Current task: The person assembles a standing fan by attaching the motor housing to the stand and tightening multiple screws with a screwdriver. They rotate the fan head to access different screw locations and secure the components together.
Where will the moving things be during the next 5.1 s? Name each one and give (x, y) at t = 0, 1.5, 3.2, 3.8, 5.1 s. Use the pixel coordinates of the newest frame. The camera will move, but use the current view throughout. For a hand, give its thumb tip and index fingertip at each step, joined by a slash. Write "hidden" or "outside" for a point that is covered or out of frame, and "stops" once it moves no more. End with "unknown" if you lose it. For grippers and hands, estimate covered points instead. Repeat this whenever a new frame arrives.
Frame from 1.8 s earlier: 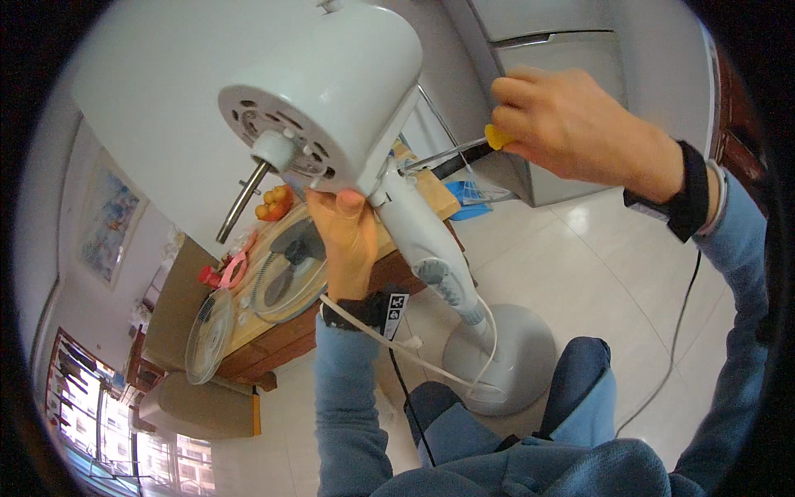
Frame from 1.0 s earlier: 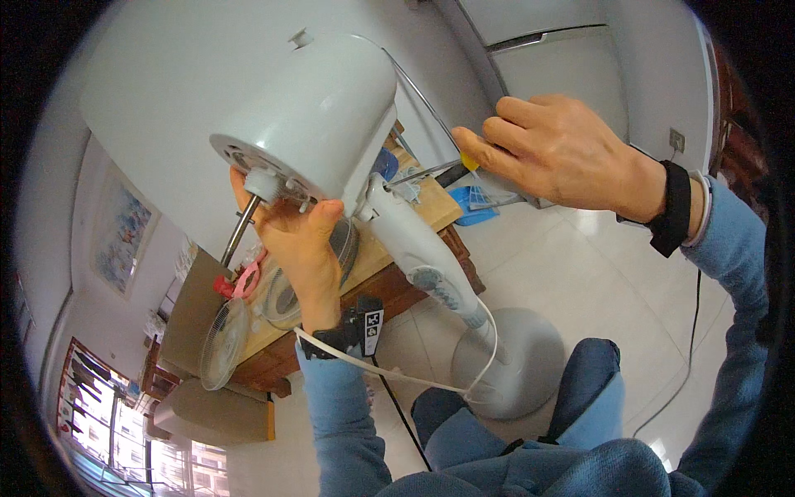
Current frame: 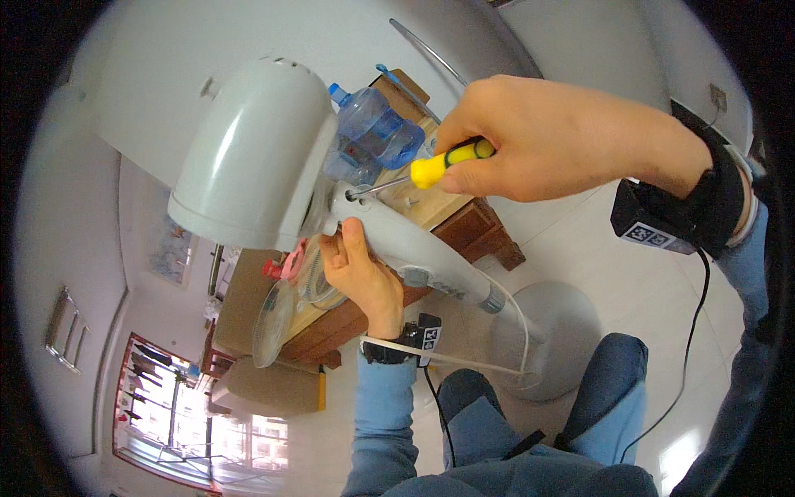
white standing fan body (motor housing on stand): (258, 159) (320, 108) (285, 120) (334, 122) (337, 119)
yellow and black screwdriver: (425, 173) (476, 96) (440, 101) (453, 146) (458, 134)
left hand: (353, 223)/(340, 219) (396, 193)/(366, 188) (396, 194)/(361, 190) (390, 204)/(364, 192) (395, 199)/(364, 189)
right hand: (457, 185)/(471, 163) (502, 113)/(472, 94) (445, 95)/(404, 79) (451, 161)/(477, 144) (451, 157)/(491, 144)

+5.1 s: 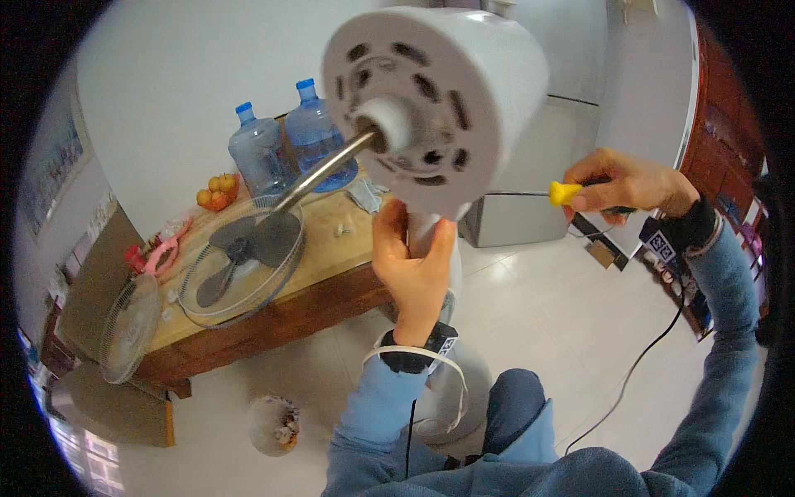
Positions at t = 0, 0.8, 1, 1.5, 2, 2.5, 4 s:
white standing fan body (motor housing on stand): (432, 114) (413, 108) (428, 111) (454, 117) (458, 103) (469, 101) (407, 103)
yellow and black screwdriver: (562, 194) (545, 174) (582, 159) (622, 167) (566, 98) (568, 151) (498, 225)
left hand: (448, 218)/(406, 194) (440, 216)/(397, 194) (448, 217)/(407, 193) (455, 211)/(414, 192) (464, 211)/(419, 188) (467, 210)/(421, 170) (399, 205)/(382, 187)
right hand: (569, 208)/(567, 209) (552, 185)/(562, 162) (576, 168)/(586, 155) (592, 151)/(573, 156) (542, 69)/(516, 95) (502, 131)/(554, 82) (463, 218)/(450, 210)

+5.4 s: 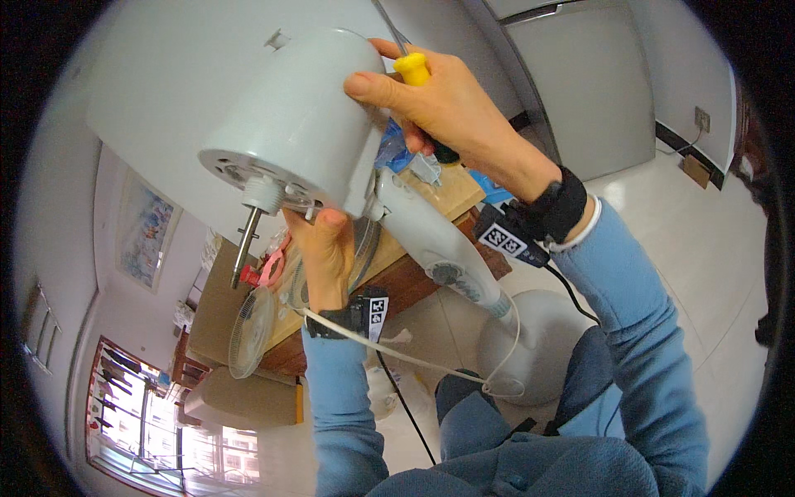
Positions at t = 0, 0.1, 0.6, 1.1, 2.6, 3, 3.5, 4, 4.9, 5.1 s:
white standing fan body (motor housing on stand): (304, 124) (304, 124) (295, 130) (279, 145) (322, 127) (376, 101) (366, 85) (353, 121) (279, 151) (279, 148)
yellow and black screwdriver: (412, 68) (413, 64) (532, 118) (522, 179) (487, 132) (530, 130) (538, 152) (475, 146) (500, 174) (503, 172)
left hand: (337, 205)/(292, 166) (341, 209)/(291, 164) (398, 209)/(358, 171) (383, 217)/(353, 212) (410, 209)/(368, 200) (431, 195)/(395, 186) (433, 194)/(394, 184) (416, 205)/(378, 200) (377, 224)/(346, 207) (380, 223)/(346, 207)
right hand: (349, 89)/(376, 56) (350, 82)/(374, 58) (516, 92)/(496, 112) (537, 187)/(537, 186) (518, 136)/(483, 108) (537, 132)/(540, 135) (539, 152)/(544, 160) (505, 144)/(463, 119) (537, 185)/(524, 172) (536, 179)/(522, 164)

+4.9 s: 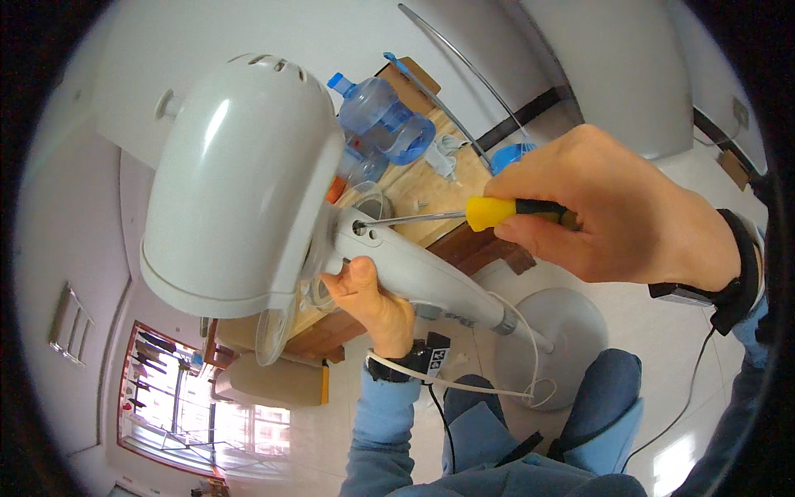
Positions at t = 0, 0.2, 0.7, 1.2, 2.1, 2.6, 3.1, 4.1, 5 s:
white standing fan body (motor housing on stand): (246, 189) (244, 187) (246, 186) (247, 183) (305, 145) (321, 134) (329, 126) (305, 117) (259, 151)
yellow and black screwdriver: (484, 212) (486, 214) (491, 215) (472, 202) (465, 153) (491, 141) (530, 172) (508, 95) (527, 73)
left hand: (352, 260)/(327, 235) (354, 261)/(326, 234) (356, 262)/(328, 236) (361, 255)/(332, 235) (391, 244)/(351, 226) (400, 236)/(356, 214) (404, 236)/(369, 216) (403, 232)/(369, 211) (399, 235)/(362, 214)
right hand: (534, 228)/(519, 208) (530, 225)/(512, 202) (535, 232)/(524, 207) (523, 211)/(506, 184) (507, 145)/(457, 126) (525, 165)/(507, 110) (531, 189)/(561, 178) (541, 102)/(485, 71) (561, 76)/(484, 44)

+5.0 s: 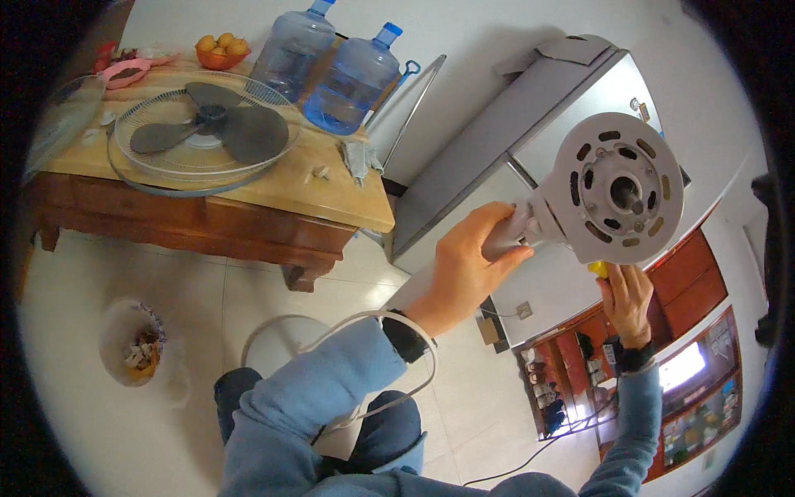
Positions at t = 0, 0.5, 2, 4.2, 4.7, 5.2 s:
white standing fan body (motor housing on stand): (609, 190) (604, 188) (530, 117) (606, 192) (613, 195) (617, 196)
yellow and black screwdriver: (598, 267) (580, 278) (561, 258) (598, 267) (594, 266) (657, 287)
left hand: (526, 253)/(512, 212) (522, 254)/(506, 211) (478, 222)/(461, 188) (522, 254)/(507, 213) (528, 257)/(515, 215) (529, 254)/(516, 217)
right hand: (601, 276)/(606, 257) (593, 280)/(574, 292) (564, 277)/(567, 259) (597, 268)/(603, 256) (601, 266)/(603, 257) (659, 274)/(635, 241)

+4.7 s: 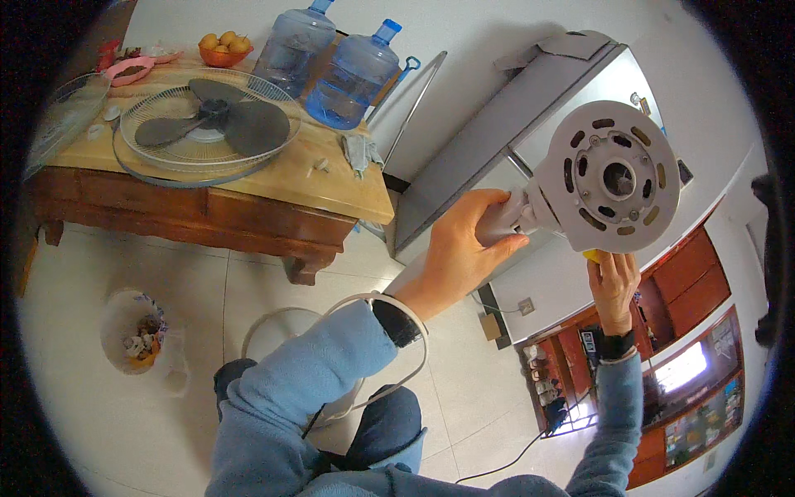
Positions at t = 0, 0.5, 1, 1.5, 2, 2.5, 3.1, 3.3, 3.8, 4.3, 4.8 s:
white standing fan body (motor housing on stand): (605, 178) (609, 178) (607, 179) (613, 183) (613, 182) (615, 185) (603, 176) (599, 180) (584, 166) (578, 154) (571, 144)
yellow and black screwdriver: (591, 255) (654, 271) (642, 250) (642, 255) (601, 268) (597, 272) (610, 253) (615, 250) (608, 236) (575, 222) (568, 220)
left hand: (521, 241)/(507, 198) (522, 238)/(508, 200) (522, 240)/(508, 200) (525, 239)/(512, 204) (529, 243)/(516, 206) (527, 241)/(514, 204) (554, 209)/(552, 171) (557, 226)/(548, 174) (548, 220)/(533, 188) (555, 219)/(525, 161) (546, 227)/(518, 180)
right hand: (598, 255)/(600, 245) (655, 257)/(630, 226) (638, 220)/(614, 208) (642, 231)/(616, 214) (643, 235)/(615, 214) (647, 243)/(612, 213) (607, 231)/(577, 212) (611, 220)/(581, 208) (606, 209)/(577, 204) (605, 187)/(570, 185) (609, 178)/(569, 177)

